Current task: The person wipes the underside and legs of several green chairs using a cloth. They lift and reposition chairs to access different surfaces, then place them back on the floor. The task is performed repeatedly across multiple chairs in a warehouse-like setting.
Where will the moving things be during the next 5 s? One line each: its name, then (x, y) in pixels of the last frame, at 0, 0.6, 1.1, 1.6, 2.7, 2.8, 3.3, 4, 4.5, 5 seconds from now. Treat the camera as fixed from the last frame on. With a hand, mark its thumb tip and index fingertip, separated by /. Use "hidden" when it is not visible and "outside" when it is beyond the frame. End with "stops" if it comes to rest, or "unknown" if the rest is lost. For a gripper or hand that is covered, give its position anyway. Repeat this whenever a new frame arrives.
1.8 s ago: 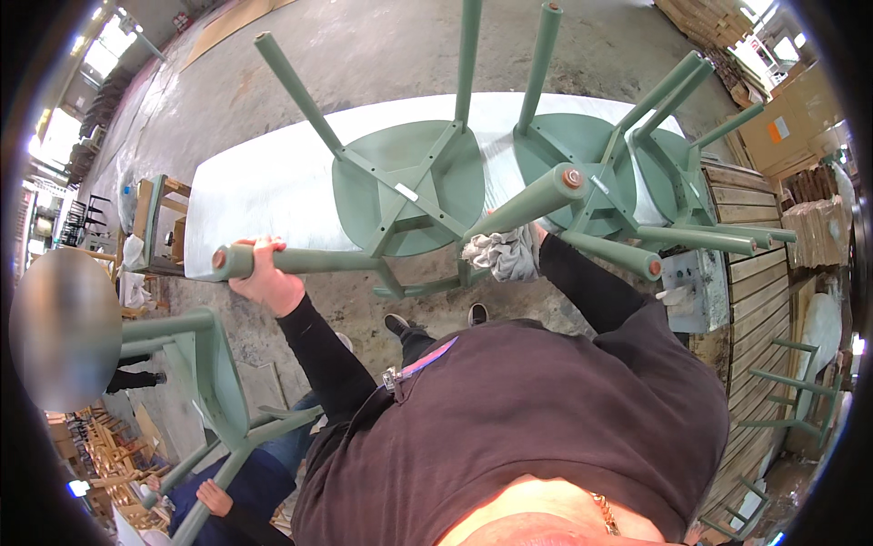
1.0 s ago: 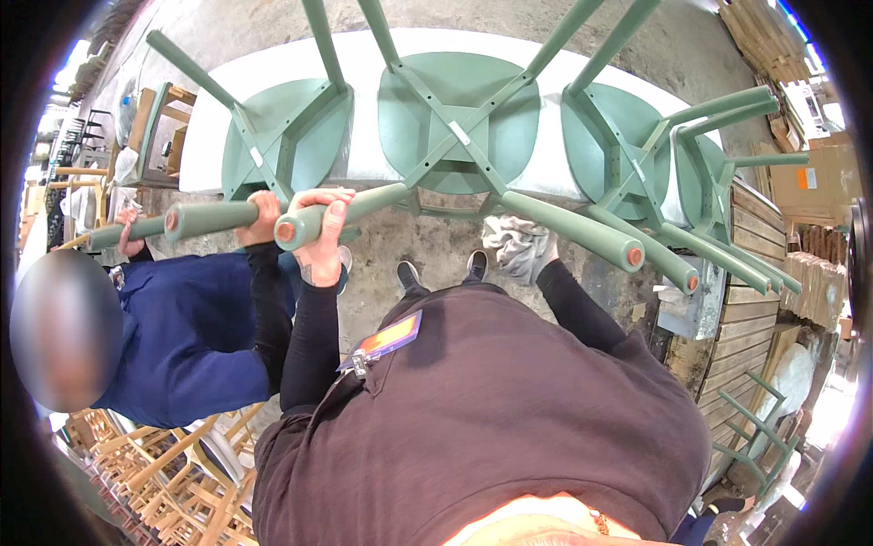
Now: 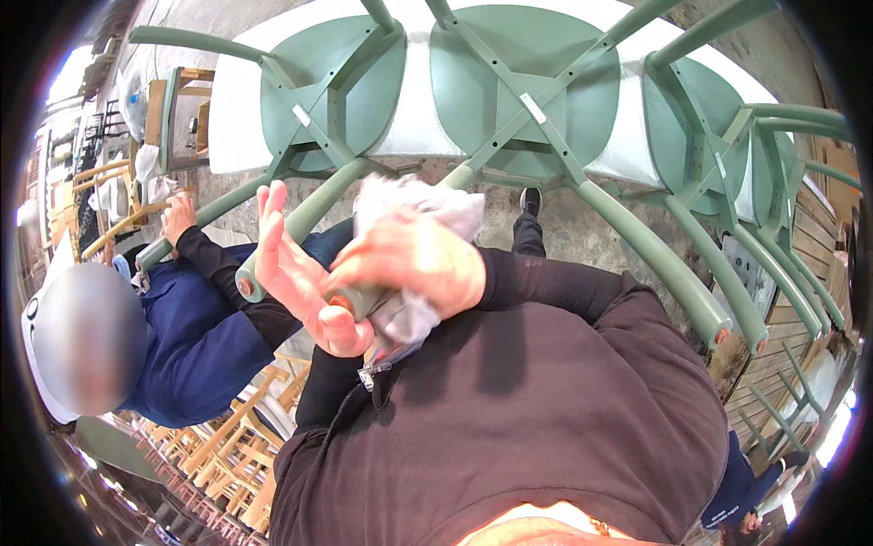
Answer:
grey cloth: (416, 239) (523, 199) (519, 240) (504, 286) (538, 292) (497, 231) (355, 283) (439, 193) (506, 191) (669, 297)
left hand: (329, 316)/(264, 206) (448, 353)/(427, 349) (488, 254)/(481, 244) (466, 267)/(460, 251) (522, 349)/(508, 342) (362, 373)/(352, 368) (317, 425)/(258, 257) (380, 347)/(318, 193) (403, 365)/(393, 330) (654, 386)/(691, 303)
right hand: (384, 299)/(341, 279) (561, 139)/(505, 135) (552, 183)/(515, 193) (540, 278)/(518, 258) (531, 271)/(514, 229) (504, 245)/(476, 204) (380, 290)/(349, 276) (434, 210)/(427, 169) (518, 213)/(518, 152) (728, 398)/(740, 304)

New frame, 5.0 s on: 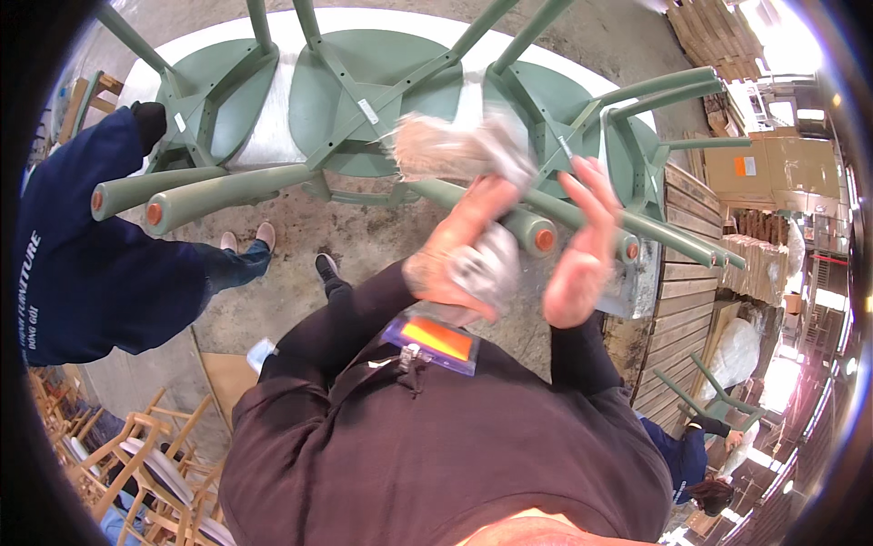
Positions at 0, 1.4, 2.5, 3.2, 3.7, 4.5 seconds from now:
grey cloth: (477, 191) (403, 66) outside (461, 67) outside (438, 84)
left hand: (501, 303)/(505, 192) (379, 16)/(392, 16) outside (473, 52)/(472, 35) outside (438, 47)/(446, 50)
right hand: (591, 262)/(566, 178) (527, 225)/(514, 172) (555, 222)/(516, 193) (572, 217)/(519, 200) (570, 226)/(524, 211) (554, 193)/(525, 169)

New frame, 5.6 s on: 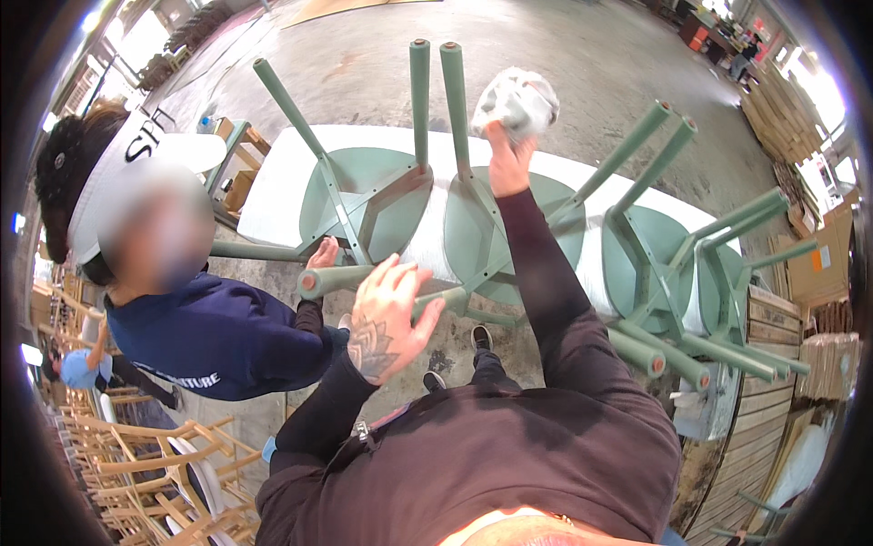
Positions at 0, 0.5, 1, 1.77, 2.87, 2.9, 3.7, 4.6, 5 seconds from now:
grey cloth: (516, 104) (443, 60) (471, 73) (467, 96) (520, 251) (517, 251) (506, 216) (573, 210) (556, 225)
left hand: (436, 303)/(424, 274) (415, 326)/(428, 301) (408, 324)/(423, 301) (409, 322)/(429, 296) (433, 322)/(453, 284) (433, 323)/(453, 285) (412, 316)/(432, 291) (408, 304)/(430, 289) (402, 310)/(423, 289)
right hand: (485, 120)/(522, 87) (439, 54)/(446, 53) (452, 88)/(473, 47) (441, 102)/(456, 91) (527, 268)/(527, 231) (523, 277)/(519, 234) (522, 244)/(505, 221) (570, 207)/(584, 205) (559, 241)/(560, 226)

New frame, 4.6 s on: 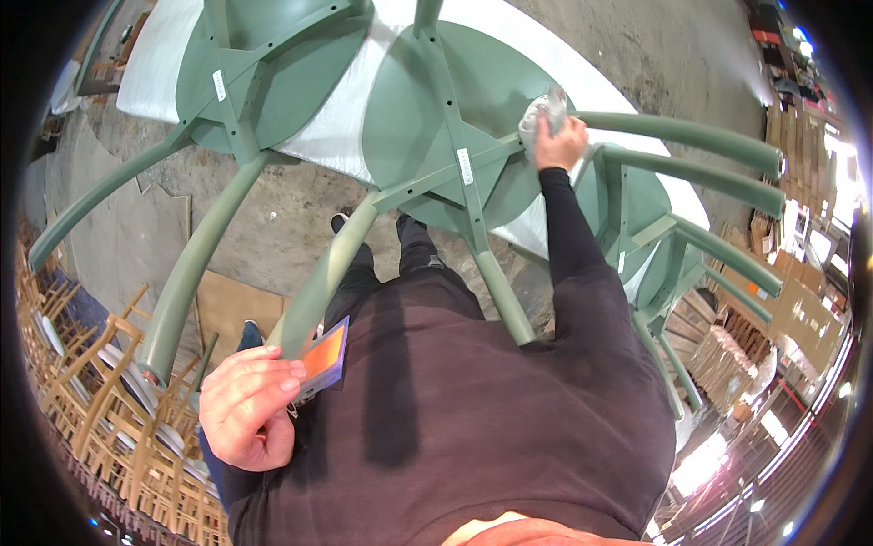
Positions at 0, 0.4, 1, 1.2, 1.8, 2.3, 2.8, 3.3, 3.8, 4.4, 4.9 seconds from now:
grey cloth: (543, 117) (511, 128) (533, 117) (560, 101) (548, 118) (443, 159) (420, 87) (396, 88) (393, 13) (410, 53) (402, 11)
left hand: (266, 389)/(292, 382) (261, 384)/(281, 368) (258, 383)/(278, 366) (257, 383)/(275, 364) (261, 392)/(278, 376) (273, 379)/(288, 369) (297, 400)/(296, 373) (309, 407)/(304, 395) (306, 407)/(299, 388) (286, 417)/(288, 378) (283, 425)/(281, 376)
right hand: (540, 112)/(559, 116) (508, 149)/(517, 132) (543, 121)/(564, 104) (544, 112)/(549, 109) (538, 126)/(552, 111) (466, 163)/(469, 154) (395, 111)/(398, 102) (380, 93)/(388, 76) (409, 49)/(405, 29) (407, 82)/(404, 64) (408, 46)/(402, 41)

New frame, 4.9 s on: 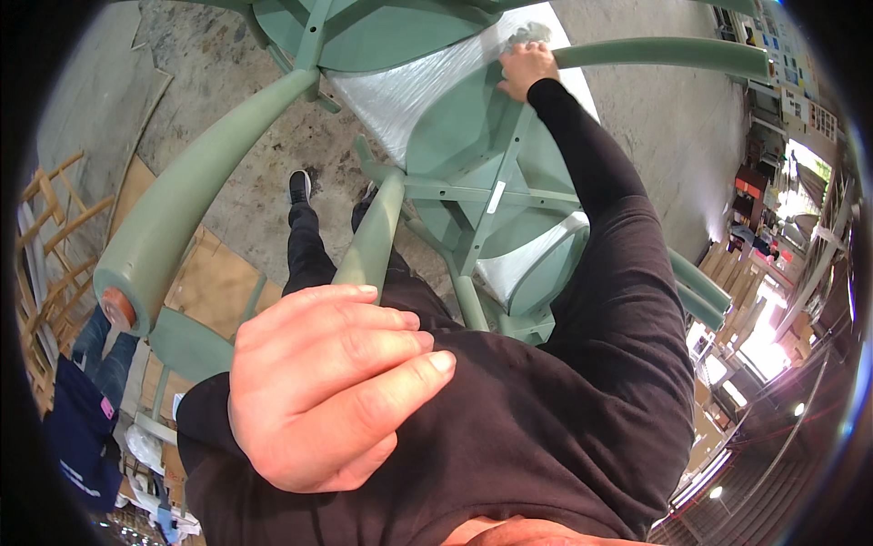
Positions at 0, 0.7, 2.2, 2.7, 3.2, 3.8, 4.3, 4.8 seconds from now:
grey cloth: (527, 41) (502, 95) (426, 144) (425, 158) (527, 123) (517, 141) (533, 77) (550, 170)
left hand: (420, 427)/(428, 358) (411, 423)/(431, 364) (350, 355)/(406, 344) (318, 333)/(372, 311) (290, 331)/(352, 310) (296, 348)/(318, 338) (309, 345)/(333, 337) (317, 347)/(353, 339)
right hand: (508, 70)/(505, 62) (498, 90)/(501, 85) (436, 142)/(433, 127) (434, 143)/(428, 135) (510, 149)/(515, 123) (503, 158)/(500, 147) (527, 77)/(532, 67) (557, 179)/(553, 172)

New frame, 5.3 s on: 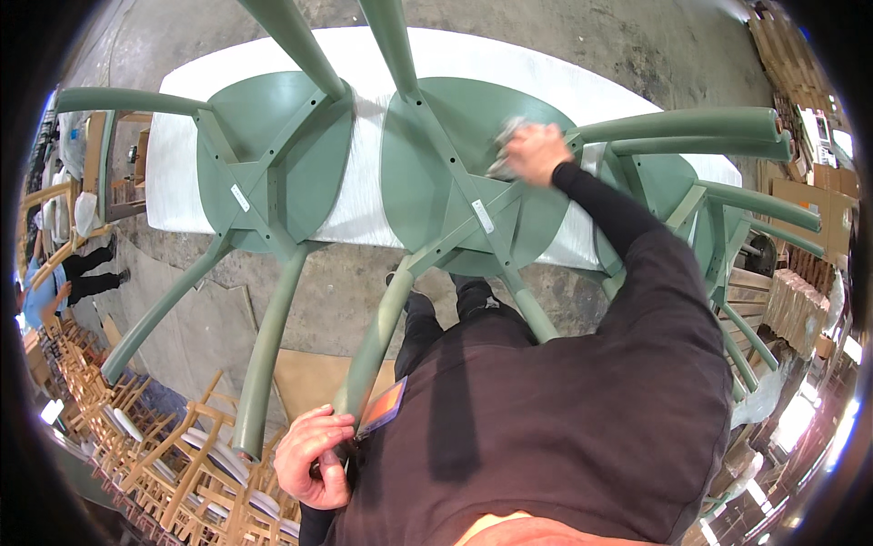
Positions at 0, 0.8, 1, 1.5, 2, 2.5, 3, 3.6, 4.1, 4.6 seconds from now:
grey cloth: (510, 147) (530, 115) (472, 145) (483, 124) (520, 118) (497, 132) (485, 138) (444, 98) (427, 64) (575, 139)
right hand: (511, 159)/(514, 150) (548, 105)/(549, 105) (494, 157)/(498, 144) (510, 120)/(512, 121) (498, 135)/(537, 107) (482, 161)/(489, 157) (480, 156)/(482, 148) (460, 132)/(453, 113) (426, 78)/(423, 62) (585, 143)/(601, 132)

